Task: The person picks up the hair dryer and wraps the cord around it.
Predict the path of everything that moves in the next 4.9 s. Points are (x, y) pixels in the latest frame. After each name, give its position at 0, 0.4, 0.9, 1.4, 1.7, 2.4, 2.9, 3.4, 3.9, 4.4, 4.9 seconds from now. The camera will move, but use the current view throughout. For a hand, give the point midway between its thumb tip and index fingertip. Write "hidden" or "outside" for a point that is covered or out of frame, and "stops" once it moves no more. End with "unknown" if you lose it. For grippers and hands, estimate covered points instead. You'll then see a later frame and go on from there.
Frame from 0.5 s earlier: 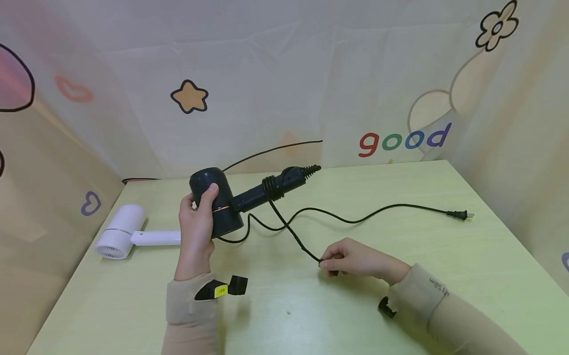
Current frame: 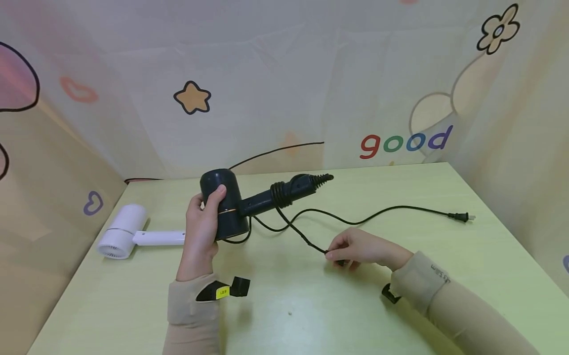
black hair dryer with cord: (247, 207) (252, 211) (255, 216) (258, 223) (260, 227) (268, 239) (269, 239) (266, 230) (264, 224) (261, 219) (257, 215)
left hand: (226, 187) (232, 189) (236, 190) (242, 194) (246, 196) (258, 203) (259, 203) (253, 198) (248, 194) (243, 192) (238, 190)
right hand: (329, 255) (330, 245) (335, 227) (338, 216) (337, 210) (335, 193) (334, 184) (326, 189) (319, 202) (315, 218) (306, 239)

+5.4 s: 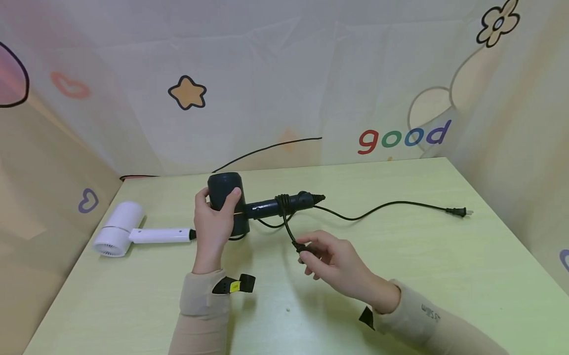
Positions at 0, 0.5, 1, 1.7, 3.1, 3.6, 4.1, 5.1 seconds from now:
black hair dryer with cord: (251, 210) (254, 209) (260, 212) (271, 219) (326, 218) (379, 182) (401, 185) hidden
left hand: (231, 187) (233, 186) (239, 187) (253, 190) (328, 185) (381, 153) (408, 156) unknown
right hand: (301, 245) (298, 252) (306, 241) (316, 216) (357, 211) (408, 181) (420, 182) unknown

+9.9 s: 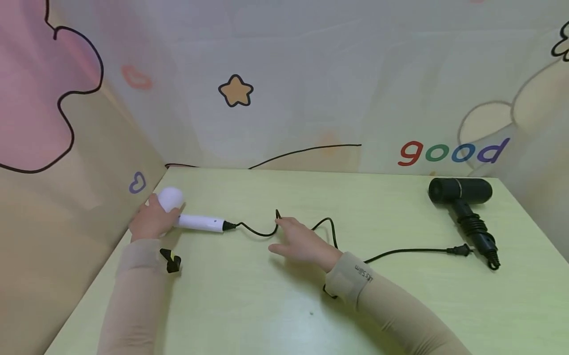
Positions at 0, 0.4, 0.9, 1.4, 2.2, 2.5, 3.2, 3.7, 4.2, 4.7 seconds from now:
white hair dryer with cord: (181, 221) (189, 224) (217, 198) (272, 185) (294, 186) (301, 187) (309, 222) (300, 220) (289, 204) (275, 188)
left hand: (179, 202) (186, 215) (206, 189) (254, 177) (276, 181) (284, 180) (305, 199) (294, 198) (276, 185) (258, 177)
right hand: (277, 229) (286, 230) (323, 211) (332, 219) (317, 224) (315, 231) (332, 230) (336, 208) (336, 207) (323, 220)

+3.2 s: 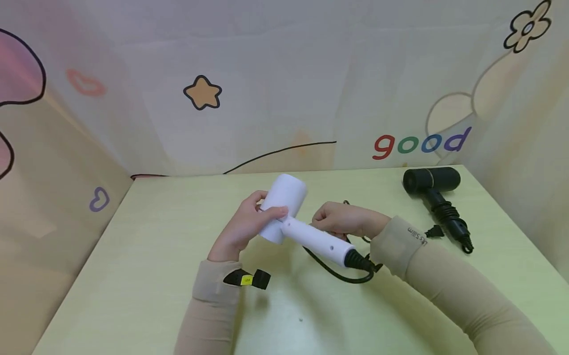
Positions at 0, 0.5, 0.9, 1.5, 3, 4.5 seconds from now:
white hair dryer with cord: (290, 227) (281, 225) (267, 209) (250, 194) (264, 197) (274, 223)
left hand: (285, 202) (273, 201) (253, 190) (233, 182) (250, 181) (268, 196)
right hand: (314, 231) (316, 209) (316, 207) (304, 222) (308, 235) (332, 194)

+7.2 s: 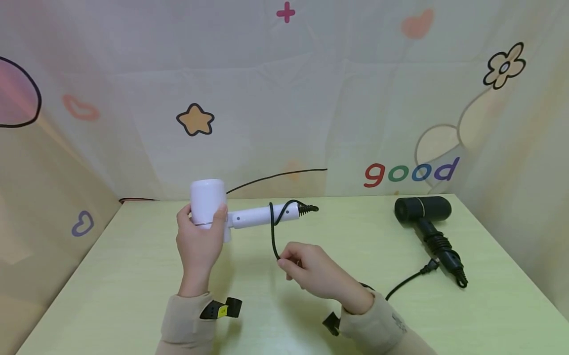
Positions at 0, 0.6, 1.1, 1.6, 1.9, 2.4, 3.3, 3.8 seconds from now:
white hair dryer with cord: (236, 219) (237, 218) (230, 217) (229, 216) (229, 216) (231, 214) (242, 227) (245, 239)
left hand: (216, 204) (219, 203) (212, 203) (210, 203) (211, 202) (214, 200) (230, 206) (240, 213)
right hand: (284, 261) (277, 253) (273, 251) (283, 255) (291, 261) (286, 260) (291, 254) (305, 245)

